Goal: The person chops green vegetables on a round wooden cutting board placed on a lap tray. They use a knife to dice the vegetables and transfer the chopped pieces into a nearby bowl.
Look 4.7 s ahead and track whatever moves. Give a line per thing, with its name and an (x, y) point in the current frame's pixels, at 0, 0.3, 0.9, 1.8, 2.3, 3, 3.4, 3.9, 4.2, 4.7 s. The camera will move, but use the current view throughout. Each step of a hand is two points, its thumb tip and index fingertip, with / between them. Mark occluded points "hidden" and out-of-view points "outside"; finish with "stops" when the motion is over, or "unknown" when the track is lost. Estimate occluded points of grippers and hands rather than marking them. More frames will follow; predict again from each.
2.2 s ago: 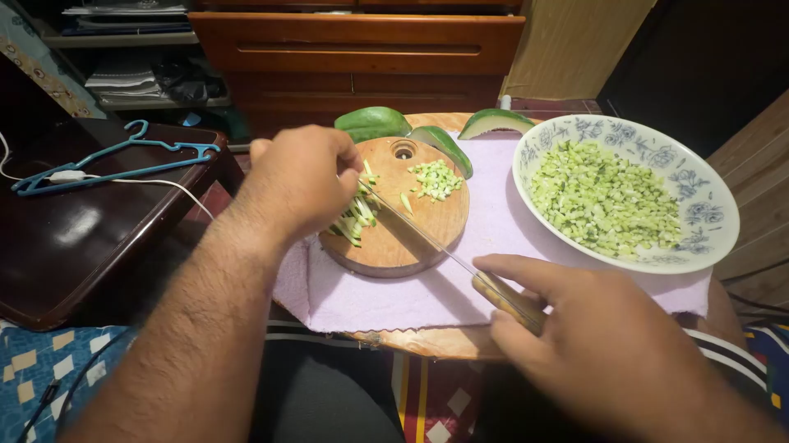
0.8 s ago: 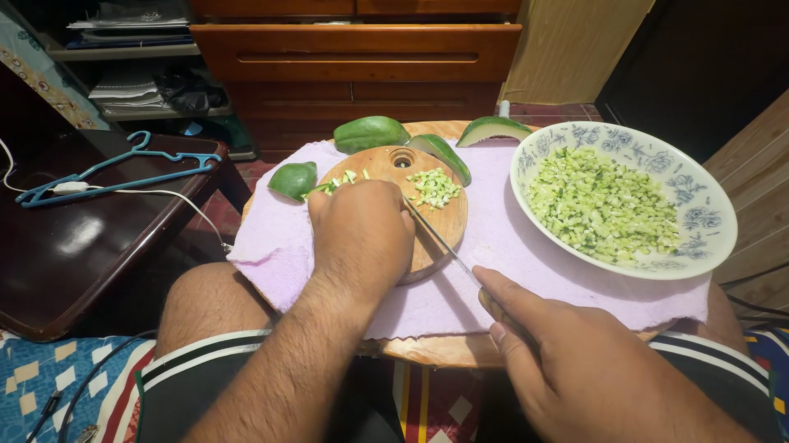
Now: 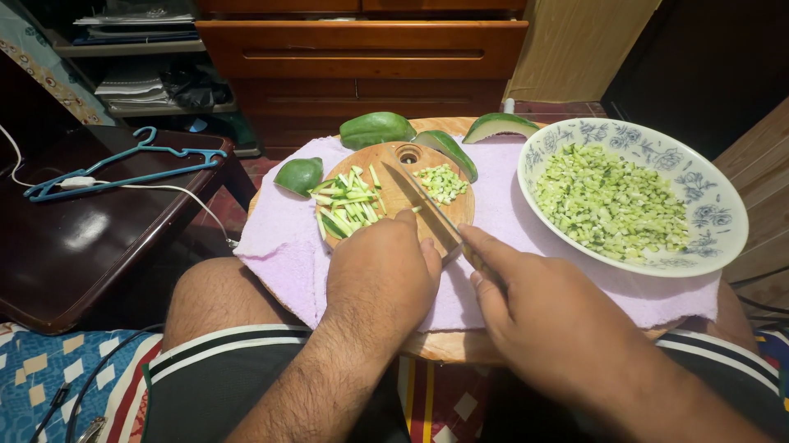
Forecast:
kitchen knife with wooden handle: (446, 224) (440, 240) (441, 241) (439, 239) (433, 235) (438, 242) (442, 232) (437, 242) (438, 245) (439, 238)
left hand: (429, 242)/(406, 232) (425, 243)/(405, 243) (434, 253)/(404, 215) (433, 254)/(406, 222) (433, 257)/(409, 229) (434, 254)/(406, 226) (436, 251)/(406, 220) (431, 255)/(407, 228) (429, 254)/(405, 231) (436, 251)/(404, 217)
right hand: (480, 279)/(463, 233) (480, 304)/(463, 258) (483, 307)/(465, 264) (479, 296)/(461, 249) (465, 290)/(449, 243) (477, 305)/(458, 258) (470, 280)/(457, 233) (475, 308)/(458, 261) (473, 311)/(457, 266) (466, 290)/(451, 248)

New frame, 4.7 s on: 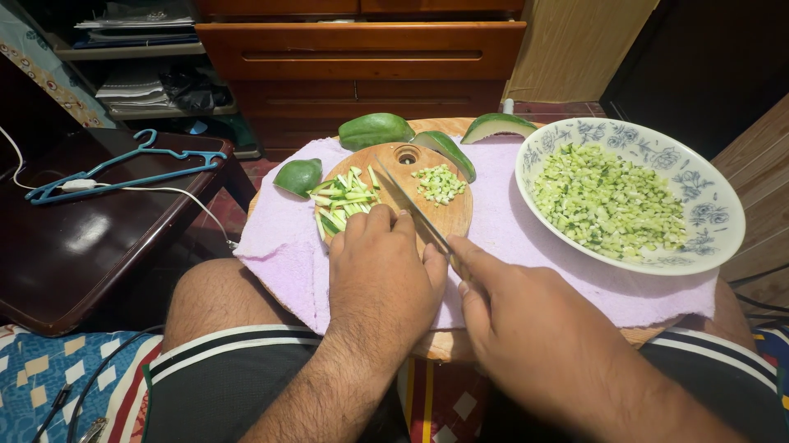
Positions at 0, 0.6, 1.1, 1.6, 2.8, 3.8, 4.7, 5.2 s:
kitchen knife with wooden handle: (438, 236) (438, 225) (426, 236) (425, 239) (423, 232) (434, 227) (448, 221) (460, 207)
left hand: (434, 249)/(403, 215) (434, 250)/(405, 222) (419, 243)/(406, 230) (418, 245)/(404, 233) (416, 247)/(404, 236) (423, 250)/(405, 235) (425, 229)/(422, 177) (381, 183)/(357, 179)
right hand: (465, 288)/(450, 246) (456, 271)/(448, 228) (448, 285)/(438, 243) (451, 290)/(439, 245) (448, 285)/(435, 242) (451, 270)/(441, 227) (489, 306)/(469, 239) (497, 277)/(482, 228)

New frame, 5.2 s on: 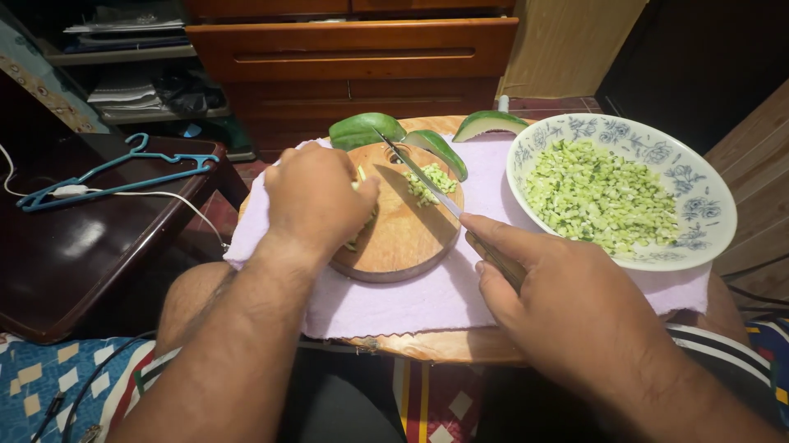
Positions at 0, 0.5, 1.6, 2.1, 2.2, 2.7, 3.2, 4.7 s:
kitchen knife with wooden handle: (450, 206) (456, 205) (433, 248) (432, 240) (435, 235) (425, 239) stops
small bunch of green vegetable strips: (360, 177) (384, 180) hidden (380, 221) stops
left hand: (372, 182)/(349, 179) (377, 187)/(357, 180) (394, 213)/(386, 213) (396, 216)/(384, 208) (392, 216)/(380, 211) (392, 217)/(381, 212) (390, 216)/(382, 212) (392, 221)/(383, 220)
right hand: (488, 275)/(473, 226) (490, 274)/(474, 222) (475, 315)/(449, 262) (460, 285)/(445, 241) (467, 282)/(452, 237) (459, 294)/(438, 245) (464, 304)/(445, 256) (461, 301)/(442, 254)

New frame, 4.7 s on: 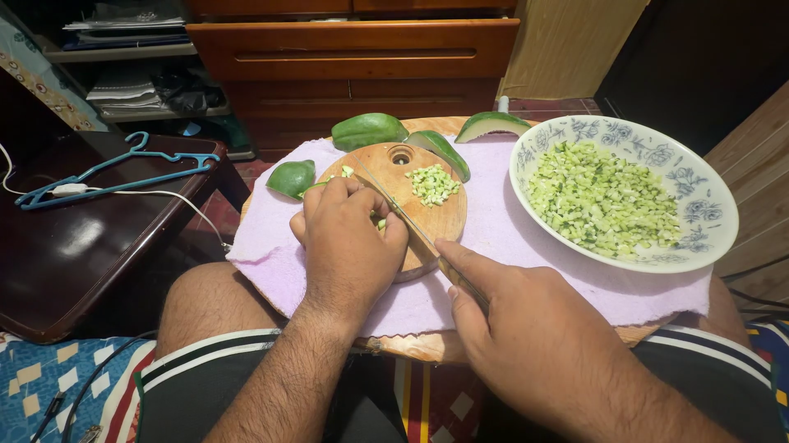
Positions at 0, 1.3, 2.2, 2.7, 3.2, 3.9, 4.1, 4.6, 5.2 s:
kitchen knife with wooden handle: (427, 244) (434, 232) (424, 244) (429, 239) (435, 224) (422, 240) (421, 242) (425, 245) (433, 227)
right hand: (462, 300)/(443, 254) (466, 280)/(453, 236) (455, 300)/(435, 245) (458, 285)/(443, 240) (462, 271)/(452, 224) (454, 295)/(434, 245) (460, 301)/(441, 250) (460, 304)/(438, 254) (465, 272)/(451, 227)

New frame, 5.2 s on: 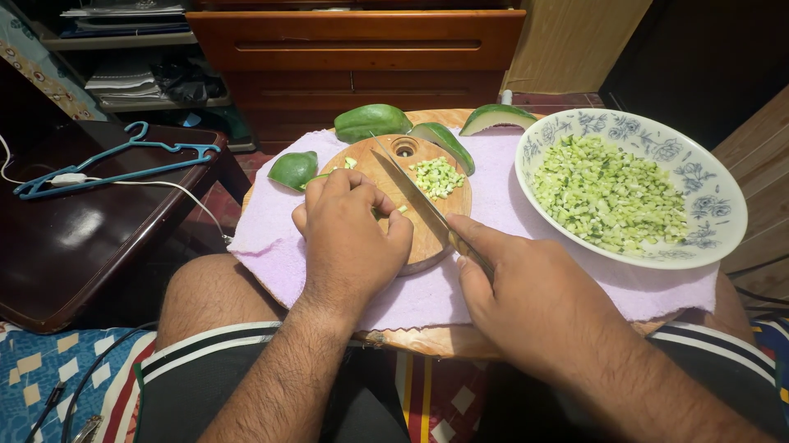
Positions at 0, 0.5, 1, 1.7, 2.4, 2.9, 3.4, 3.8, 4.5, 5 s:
kitchen knife with wooden handle: (436, 221) (427, 231) (424, 234) (424, 237) (434, 221) (435, 216) (422, 231) (425, 237) (427, 235) (435, 220)
right hand: (469, 267)/(454, 221) (457, 287)/(443, 239) (456, 291)/(438, 239) (454, 292)/(434, 239) (465, 269)/(453, 224) (470, 271)/(457, 226) (451, 285)/(434, 235) (458, 299)/(442, 248) (460, 285)/(446, 242) (456, 260)/(449, 217)

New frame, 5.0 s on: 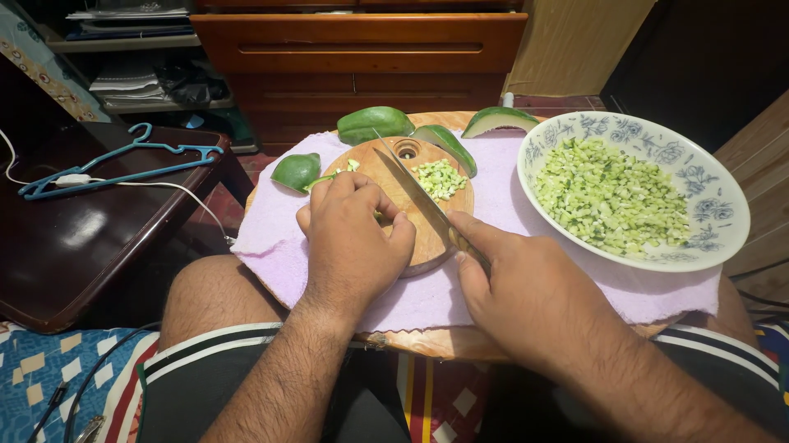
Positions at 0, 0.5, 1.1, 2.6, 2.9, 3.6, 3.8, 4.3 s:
kitchen knife with wooden handle: (439, 219) (431, 225) (424, 235) (448, 209) (455, 209) (468, 203) stops
pale green vegetable strip: hidden hidden hidden hidden hidden (352, 160) (351, 162) (372, 159)
left hand: (400, 221)/(391, 224) (399, 221)/(390, 223) (397, 221)/(390, 220) (400, 188)/(418, 182) (374, 173)/(402, 140) (325, 143)/(334, 130) (346, 154)/(360, 150) (357, 154)/(364, 151)
right hand: (460, 259)/(453, 216) (462, 283)/(450, 236) (457, 294)/(441, 245) (483, 275)/(463, 220) (489, 272)/(470, 218) (501, 271)/(489, 219) stops

